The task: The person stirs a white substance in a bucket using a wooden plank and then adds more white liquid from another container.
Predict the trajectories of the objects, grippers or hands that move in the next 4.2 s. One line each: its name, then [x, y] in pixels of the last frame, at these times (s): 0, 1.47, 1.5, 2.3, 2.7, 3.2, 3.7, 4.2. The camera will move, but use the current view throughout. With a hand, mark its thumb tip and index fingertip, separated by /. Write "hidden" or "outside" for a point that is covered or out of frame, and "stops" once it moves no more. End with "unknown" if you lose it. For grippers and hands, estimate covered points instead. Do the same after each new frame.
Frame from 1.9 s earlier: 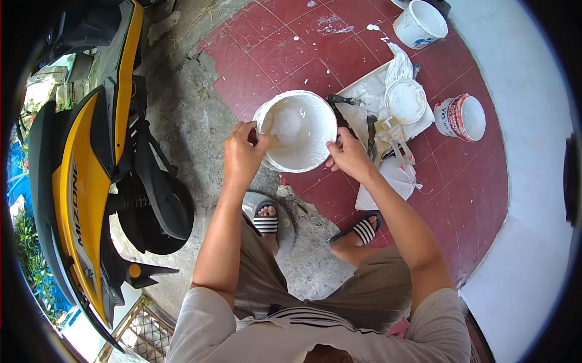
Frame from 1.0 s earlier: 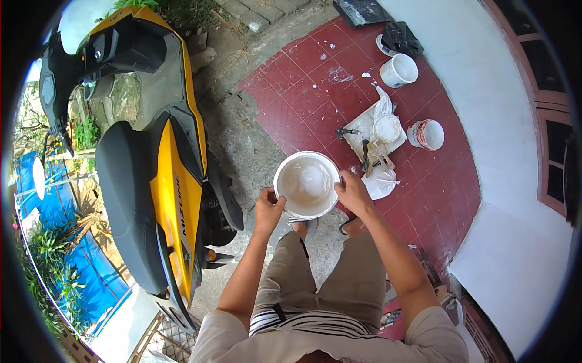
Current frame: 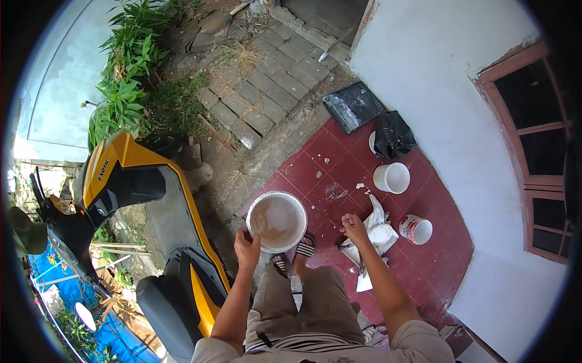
white plastic paint bucket: [276, 222] [251, 87] [257, 84] [277, 78] [275, 84] stops
brown wooden plank: [336, 42] [346, 39] [354, 38] [301, 40] [301, 57] [294, 62] [289, 66] [292, 61]
left hand: [257, 232]/[250, 230] [242, 93]/[239, 93] [243, 90]/[241, 91] [262, 79]/[261, 77] [261, 83]/[260, 82] stops
right hand: [342, 214]/[345, 212] [348, 34]/[354, 45] [349, 32]/[355, 43] [305, 33]/[309, 35] [283, 65]/[286, 63] [277, 68]/[281, 66] [272, 73]/[275, 70] [276, 71]/[280, 69]

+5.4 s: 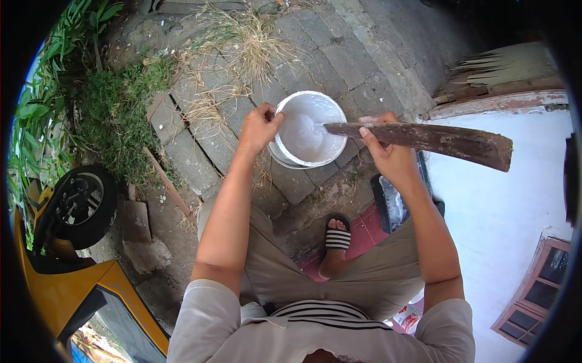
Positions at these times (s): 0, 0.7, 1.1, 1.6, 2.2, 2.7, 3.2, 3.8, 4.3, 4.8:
white plastic paint bucket: [309, 130] [310, 130] [310, 130] [307, 131] [318, 134] [330, 144] [351, 151] [340, 141] stops
brown wooden plank: [411, 136] [410, 134] [409, 132] [400, 138] [403, 159] [426, 173] [435, 199] [431, 190] [436, 173] [431, 180]
left hand: [282, 111]/[276, 114] [283, 111]/[277, 115] [284, 112]/[278, 115] [281, 113]/[274, 115] [297, 119]/[292, 113] [317, 126]/[316, 112] [341, 132]/[341, 120] [323, 117]/[321, 108] [329, 120]/[327, 111] [330, 121]/[326, 110]
right hand: [360, 129]/[366, 125] [353, 135]/[358, 128] [351, 128]/[358, 121] [343, 137]/[348, 130] [353, 140]/[359, 132] [378, 159]/[382, 151] [397, 171]/[404, 162] [385, 171]/[390, 164] [398, 156]/[401, 151] [390, 163]/[395, 153]

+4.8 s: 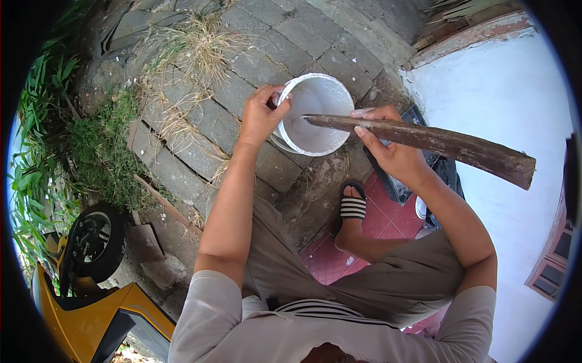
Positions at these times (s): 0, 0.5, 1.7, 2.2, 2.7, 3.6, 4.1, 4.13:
brown wooden plank: [416, 136] [416, 135] [416, 116] [413, 112] stops
right hand: [359, 127]/[363, 114] [358, 117]/[362, 106] [358, 121]/[362, 112] [357, 118]/[363, 111] [354, 119]/[361, 111] [351, 119]/[359, 110] [351, 116]/[355, 105] [355, 116]/[358, 105]

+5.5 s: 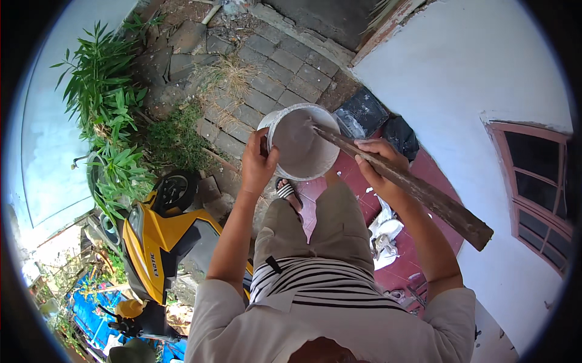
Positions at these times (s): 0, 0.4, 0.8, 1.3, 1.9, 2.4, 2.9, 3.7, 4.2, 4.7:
white plastic paint bucket: [301, 142] [331, 191] [375, 243] [403, 269] [414, 264] [410, 254] [408, 252] [416, 274] [413, 269] [421, 277]
brown wooden plank: [400, 178] [426, 261] [435, 307] [437, 326] [433, 331] [432, 320] [436, 309] [429, 331] [424, 327] [430, 341]
left hand: [274, 142]/[268, 127] [301, 184]/[299, 161] [356, 234]/[365, 222] [394, 257]/[406, 248] [411, 249]/[423, 238] [410, 238]/[422, 229] [413, 236]/[424, 228] [421, 260]/[432, 254] [419, 253]/[431, 248] [427, 263]/[439, 257]
right hand: [357, 157]/[360, 146] [381, 248]/[386, 235] [413, 293]/[418, 284] [433, 308]/[437, 306] [434, 309]/[438, 307] [430, 304]/[432, 301] [428, 306]/[428, 303] [433, 315]/[435, 312] [430, 314]/[433, 311] [435, 323]/[437, 319]

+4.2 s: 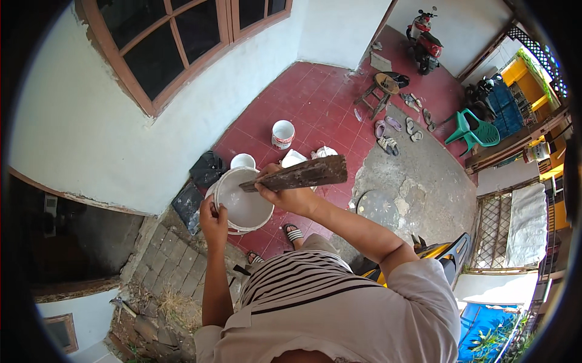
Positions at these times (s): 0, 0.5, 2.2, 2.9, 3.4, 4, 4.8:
brown wooden plank: [293, 177] [311, 162] [311, 192] [320, 194] [322, 181] [321, 177] [317, 174]
right hand: [259, 186]/[261, 179] [268, 177]/[268, 172] [275, 196]/[275, 185] [283, 204]/[283, 193] [278, 187]/[278, 177] [276, 181]/[277, 173] [275, 189]/[275, 180]

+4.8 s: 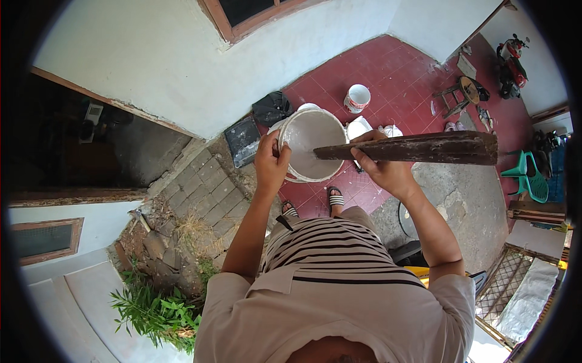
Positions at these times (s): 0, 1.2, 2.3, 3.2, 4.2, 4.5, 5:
brown wooden plank: [404, 149] [387, 171] [397, 169] [396, 164] [402, 147] [390, 156] [388, 152]
right hand: [356, 147]/[358, 138] [351, 160]/[354, 147] [359, 157]/[363, 144] [343, 152]/[347, 138] [351, 145]/[353, 135] [340, 152]/[341, 140] [342, 148]/[343, 136]

